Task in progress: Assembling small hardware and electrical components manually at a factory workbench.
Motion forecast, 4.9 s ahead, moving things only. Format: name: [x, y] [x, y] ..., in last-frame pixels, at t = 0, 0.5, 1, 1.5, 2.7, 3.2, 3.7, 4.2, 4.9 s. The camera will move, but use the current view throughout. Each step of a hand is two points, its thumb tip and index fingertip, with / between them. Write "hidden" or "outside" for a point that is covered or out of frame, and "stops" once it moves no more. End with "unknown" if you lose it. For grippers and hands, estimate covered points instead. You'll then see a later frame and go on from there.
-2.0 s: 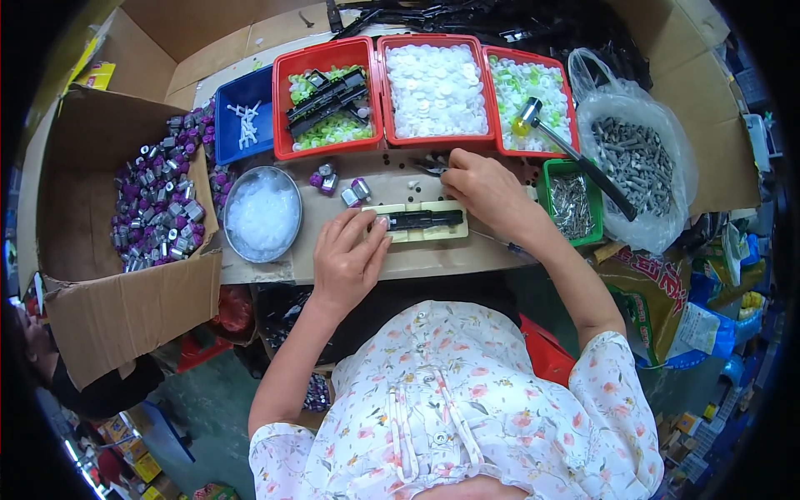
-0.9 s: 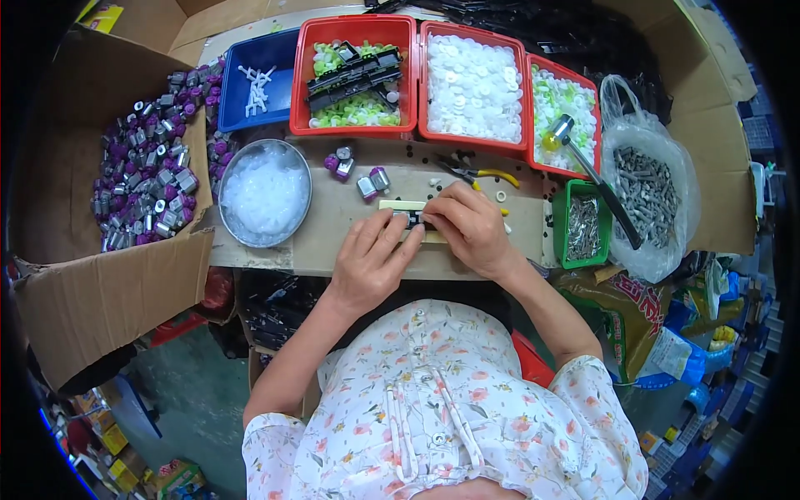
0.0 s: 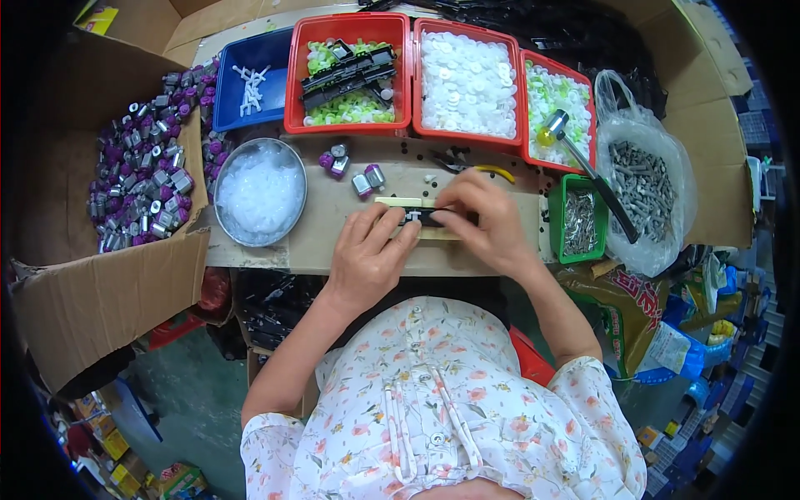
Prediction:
small white plastic gear: hidden hidden hidden hidden hidden [453, 217] [451, 216] [436, 221] [422, 221]
thin metal axle pin: hidden hidden hidden hidden hidden hidden [452, 209] [437, 216] [422, 214]
left hand: [408, 242]/[414, 224] [445, 148]/[447, 135] [456, 115]/[456, 119] [488, 137]/[485, 135] [462, 196]/[464, 197] [443, 211]/[454, 203] [441, 219]/[447, 201] [436, 243]/[437, 209] [412, 249]/[419, 228]
right hand: [447, 213]/[450, 203] [577, 223]/[579, 218] [574, 218]/[576, 216] [584, 211]/[585, 205] [480, 216]/[481, 202] [461, 218]/[460, 208] [465, 221]/[466, 211] [449, 226]/[449, 217] [435, 227]/[435, 219]

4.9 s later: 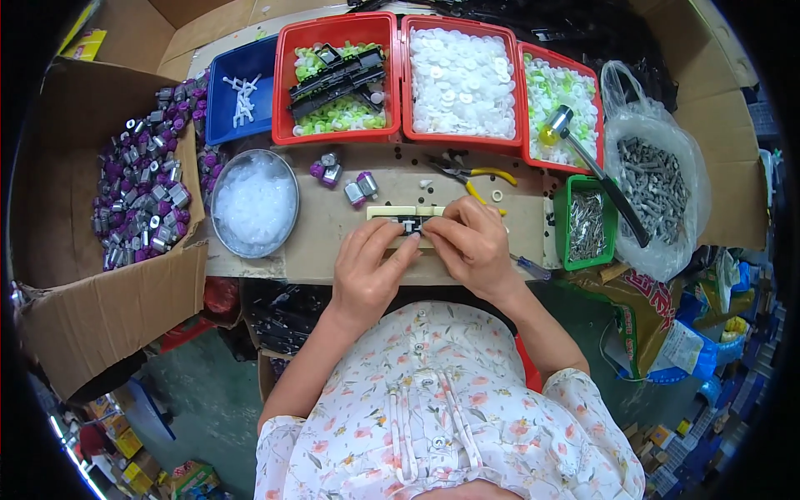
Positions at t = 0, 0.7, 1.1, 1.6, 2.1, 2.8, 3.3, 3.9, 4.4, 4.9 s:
small white plastic gear: hidden hidden hidden hidden hidden hidden hidden [523, 160] [504, 185] [497, 212]
left hand: [409, 257]/[414, 237] [404, 261]/[415, 239] [400, 256]/[411, 239] [400, 257]/[413, 240] [517, 132]/[520, 125] [526, 83]/[529, 85] [521, 91]/[522, 92] [518, 151]/[516, 154] [495, 180]/[497, 174] [488, 228]/[489, 204]
right hand: [432, 235]/[431, 226] [430, 236]/[429, 228] [426, 241]/[422, 227] [507, 222]/[507, 210] [575, 219]/[579, 215] [577, 222]/[580, 218] [578, 203]/[581, 199] [546, 181]/[555, 169] [510, 203]/[516, 187] [503, 220]/[509, 208]

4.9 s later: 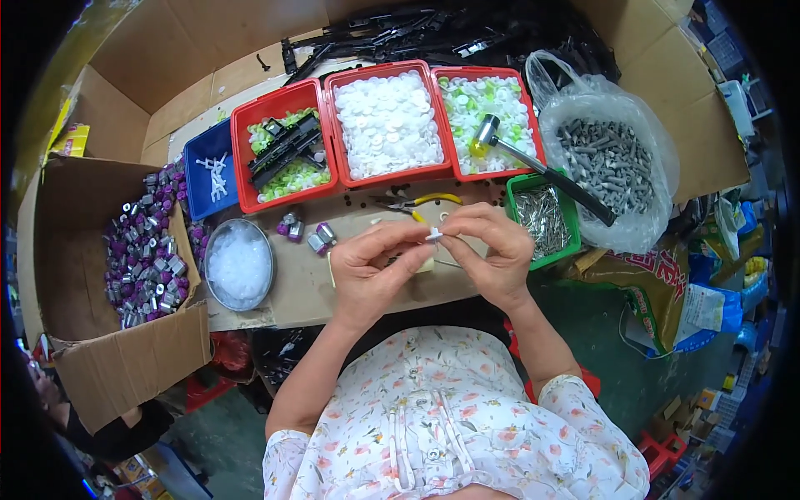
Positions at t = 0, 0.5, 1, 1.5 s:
small white plastic gear: [434, 234] [409, 249] [394, 256] [381, 262]
thin metal axle pin: [435, 236] [410, 245] [392, 251] [377, 256]
left hand: [427, 250]/[424, 228] [417, 269]/[405, 238] [388, 280]/[369, 247] [388, 288]/[383, 269]
right hand: [444, 239]/[444, 227] [423, 255]/[419, 242] [411, 263]/[403, 253] [401, 266]/[392, 257]

